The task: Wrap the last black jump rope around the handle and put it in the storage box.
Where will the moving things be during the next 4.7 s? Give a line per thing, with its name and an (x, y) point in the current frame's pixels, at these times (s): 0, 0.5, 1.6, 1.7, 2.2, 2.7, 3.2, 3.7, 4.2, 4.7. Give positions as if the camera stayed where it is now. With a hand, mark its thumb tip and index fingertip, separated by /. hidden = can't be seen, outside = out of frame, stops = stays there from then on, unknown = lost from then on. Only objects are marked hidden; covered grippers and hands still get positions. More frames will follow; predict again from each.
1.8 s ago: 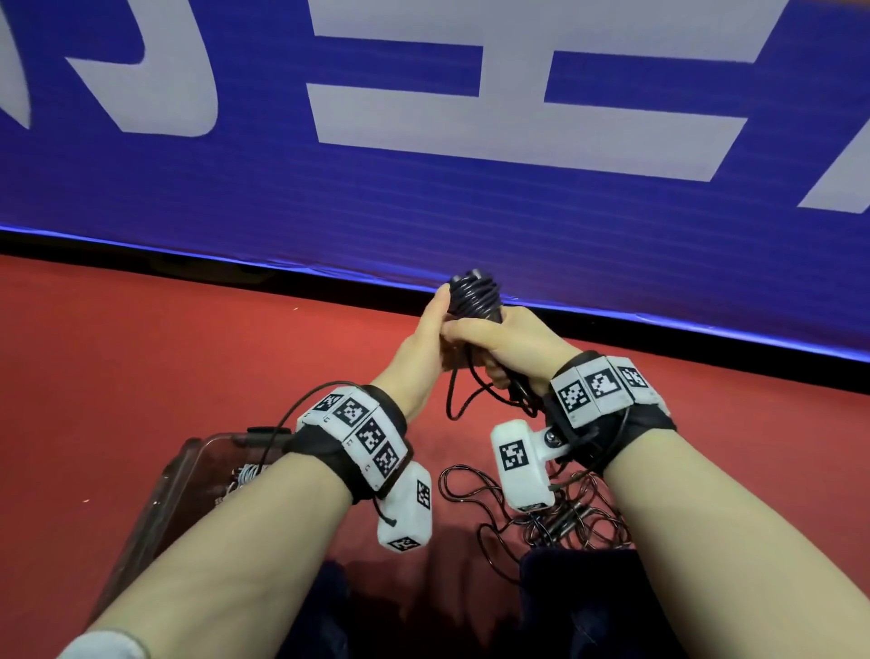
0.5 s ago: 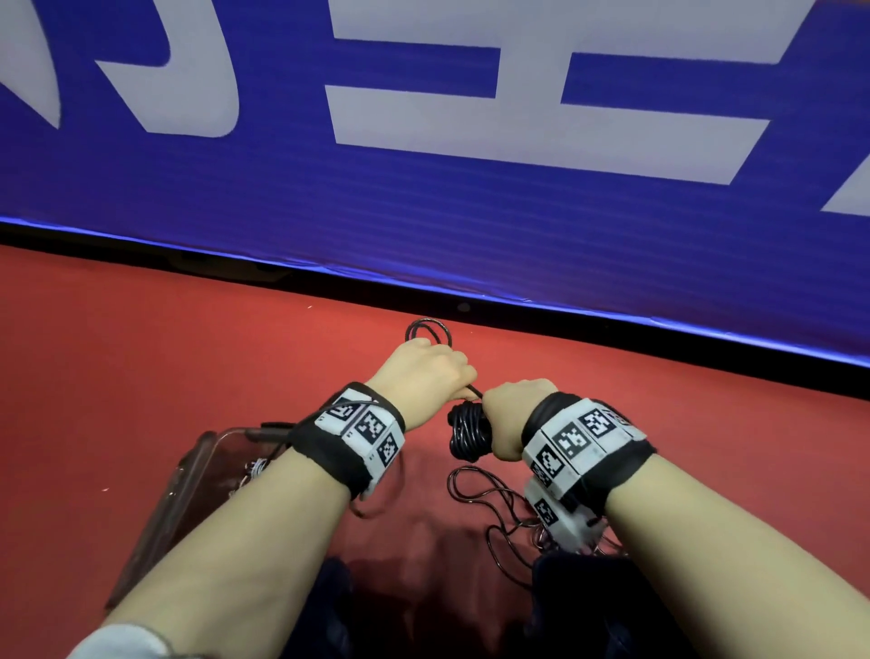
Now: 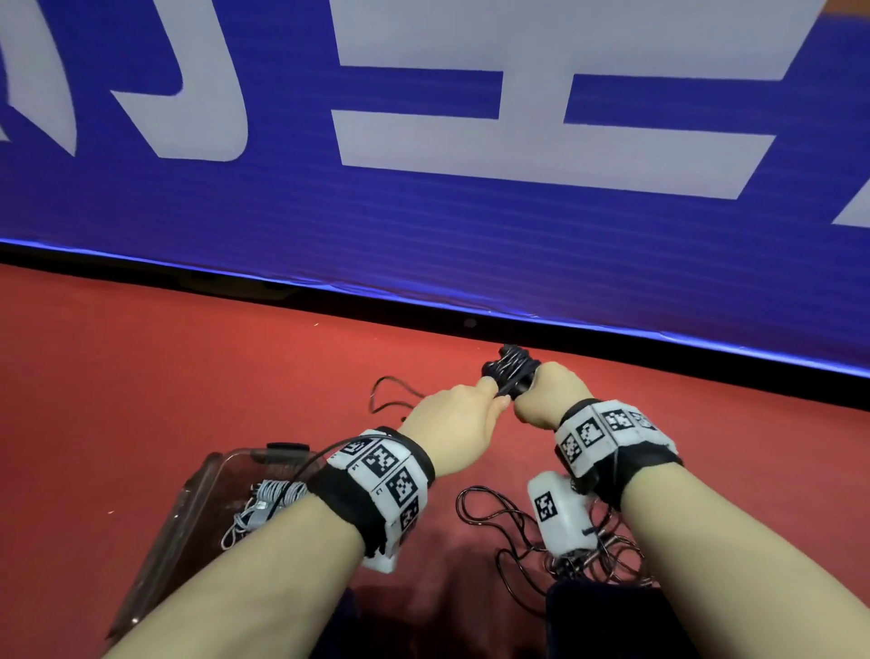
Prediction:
black jump rope: (513, 372) (480, 374) (485, 422) (489, 426) (475, 425) (478, 457) (488, 366) (440, 436) (475, 470) (501, 366)
left hand: (507, 393)/(489, 396) (458, 407)/(460, 414) (492, 447)/(493, 376) (487, 441)/(488, 385) (468, 441)/(457, 397) (485, 414)/(467, 419) (480, 411)/(465, 425) unknown
right hand: (520, 403)/(524, 405) (500, 430)/(503, 413) (498, 460)/(498, 455) (497, 467)/(501, 453) (483, 443)/(490, 440) (502, 458)/(495, 457) (501, 412)/(505, 403) (493, 478)/(492, 462) (519, 485)/(516, 483) (514, 415)/(527, 406)

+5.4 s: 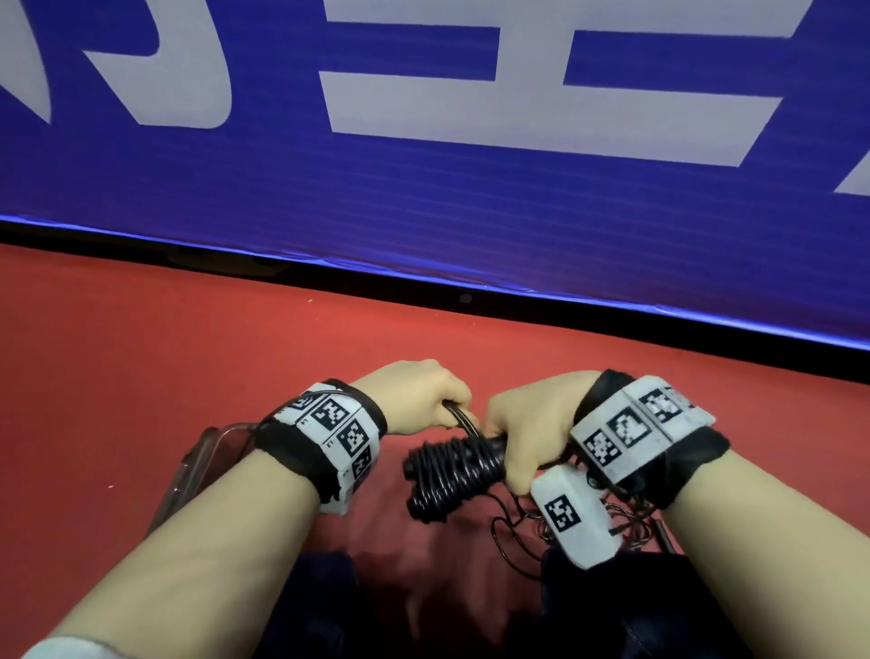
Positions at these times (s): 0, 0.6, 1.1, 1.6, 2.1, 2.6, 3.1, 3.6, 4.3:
black jump rope: (457, 472) (484, 425) (468, 363) (471, 318) (483, 351) (468, 406) (483, 340) (483, 345) (470, 334)
left hand: (462, 420)/(447, 421) (494, 450)/(479, 409) (493, 368)/(474, 370) (493, 326)/(494, 353) (486, 381)/(485, 382) (463, 414)/(461, 398) (452, 304)/(474, 319) (477, 300)/(505, 305) (476, 281)/(483, 307)
right hand: (515, 485)/(514, 466) (511, 452)/(509, 438) (475, 321)/(492, 301) (470, 366)/(483, 329) (506, 374)/(504, 355) (430, 426)/(460, 419) (460, 308)/(476, 335) (474, 297)/(457, 310) (473, 297)/(470, 293)

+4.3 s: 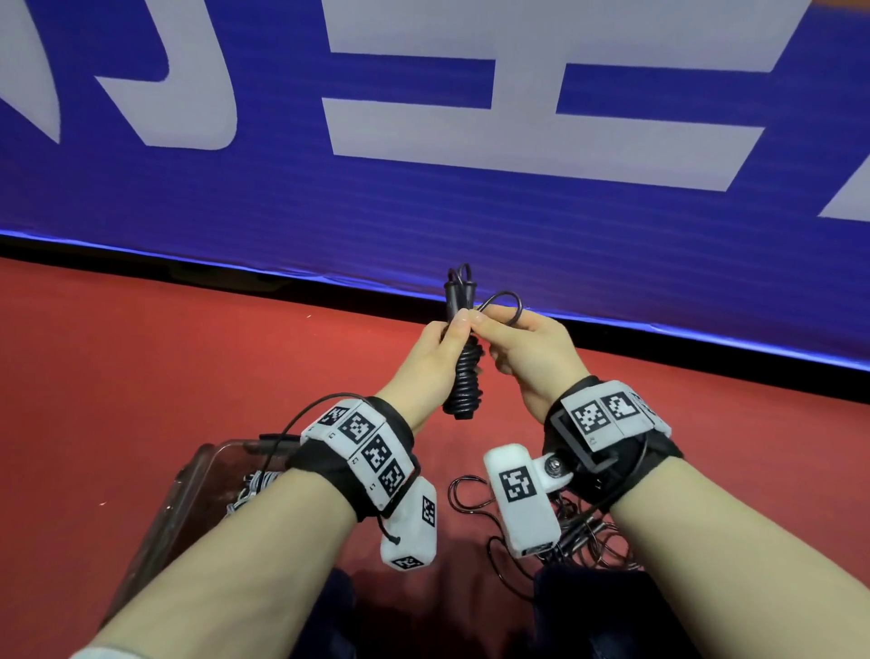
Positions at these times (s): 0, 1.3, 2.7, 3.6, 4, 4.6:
black jump rope: (465, 353) (467, 345) (451, 358) (436, 390) (374, 384) (232, 419)
left hand: (471, 302)/(478, 326) (461, 303)/(476, 299) (436, 317)/(464, 319) (361, 333)/(375, 331) (308, 347)/(313, 355) (152, 438)/(148, 444)
right hand: (468, 317)/(465, 313) (481, 295)/(468, 306) (445, 379)/(425, 301) (425, 421)/(404, 344) (376, 421)/(343, 352) (229, 454)/(254, 409)

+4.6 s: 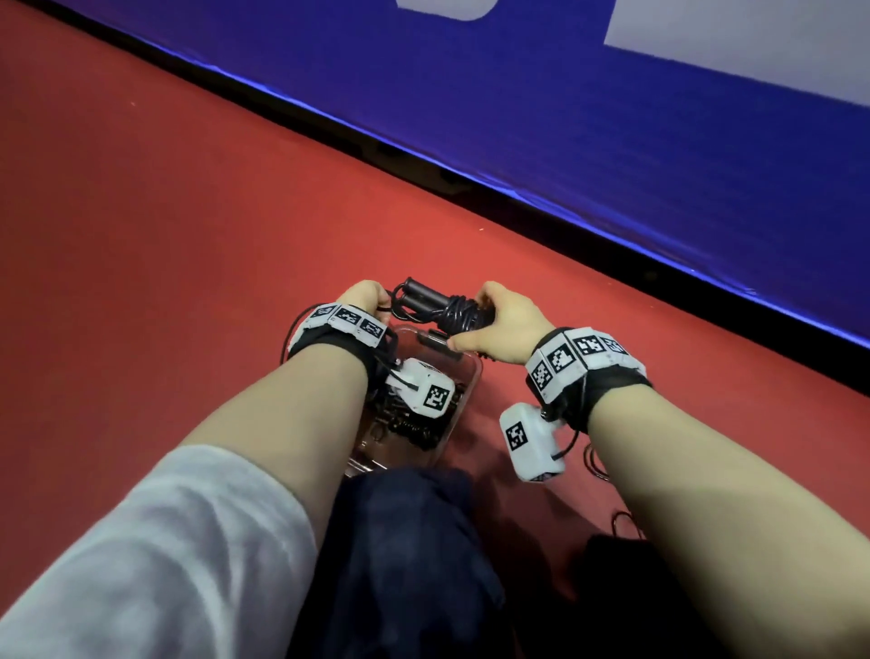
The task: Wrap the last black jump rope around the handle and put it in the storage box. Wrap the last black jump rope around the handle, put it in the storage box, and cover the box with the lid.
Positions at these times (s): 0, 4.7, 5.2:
left hand: (378, 304)/(380, 308) (693, 566)/(657, 541) (639, 479)/(639, 467)
right hand: (446, 343)/(473, 309) (757, 549)/(755, 550) (732, 565)/(724, 556)

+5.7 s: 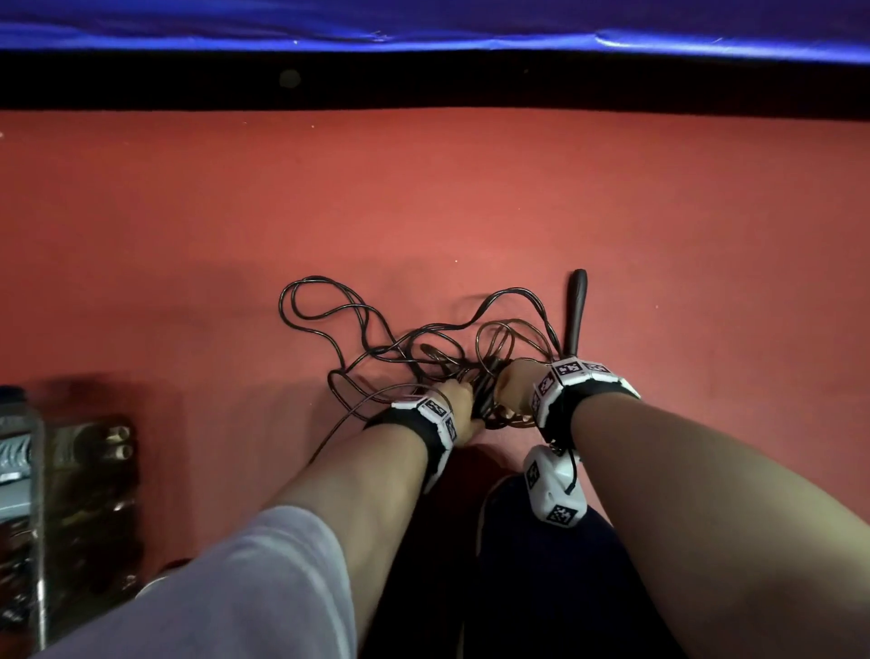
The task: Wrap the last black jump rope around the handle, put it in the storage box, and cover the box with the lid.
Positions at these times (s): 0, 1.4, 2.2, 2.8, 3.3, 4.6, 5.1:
black jump rope: (476, 385) (303, 282) outside hidden hidden hidden hidden
left hand: (477, 423)/(456, 392) (270, 316)/(279, 332) outside unknown
right hand: (497, 402)/(494, 403) (335, 307)/(329, 270) (12, 260)/(54, 249) unknown

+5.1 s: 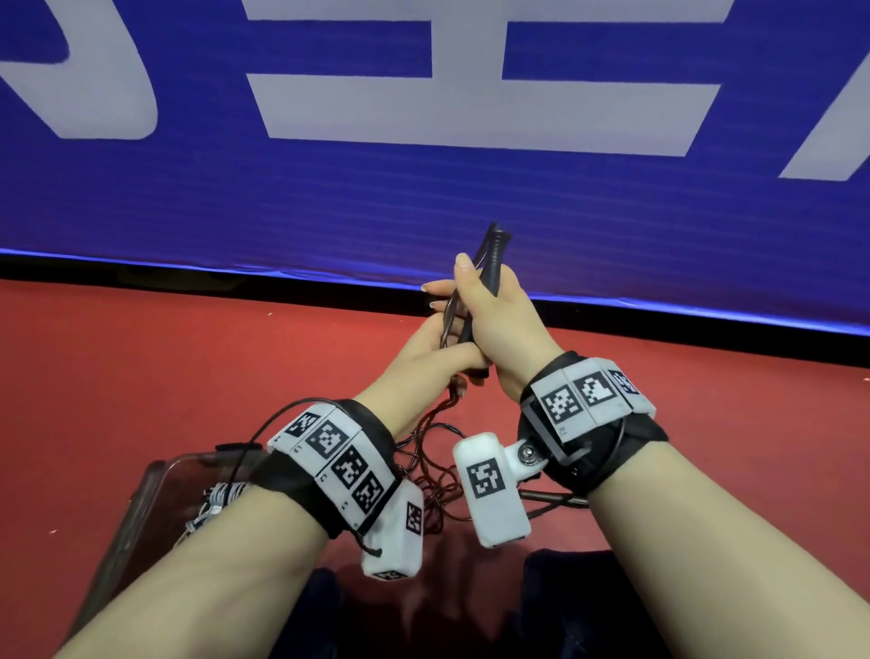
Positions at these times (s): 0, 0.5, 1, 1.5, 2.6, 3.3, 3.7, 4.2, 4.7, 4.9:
black jump rope: (483, 292) (449, 318) (461, 380) (431, 371) (450, 336) (450, 330) (457, 313) (487, 337) (434, 399) (420, 408)
left hand: (490, 365)/(487, 336) (448, 343)/(434, 345) (459, 387)/(458, 363) (433, 379)/(414, 371) (436, 313)/(445, 323) (425, 302)/(452, 302) (430, 299)/(447, 336) (437, 396)/(442, 391) (417, 353)/(438, 353) (407, 357)/(441, 357)
right hand: (458, 253)/(456, 271) (440, 284)/(467, 306) (457, 408)/(459, 390) (439, 382)/(442, 380) (437, 357)/(480, 351) (431, 359)/(456, 354) (452, 338)/(470, 337) (493, 359)/(501, 353) (431, 414)/(455, 406) (412, 425)/(446, 417)

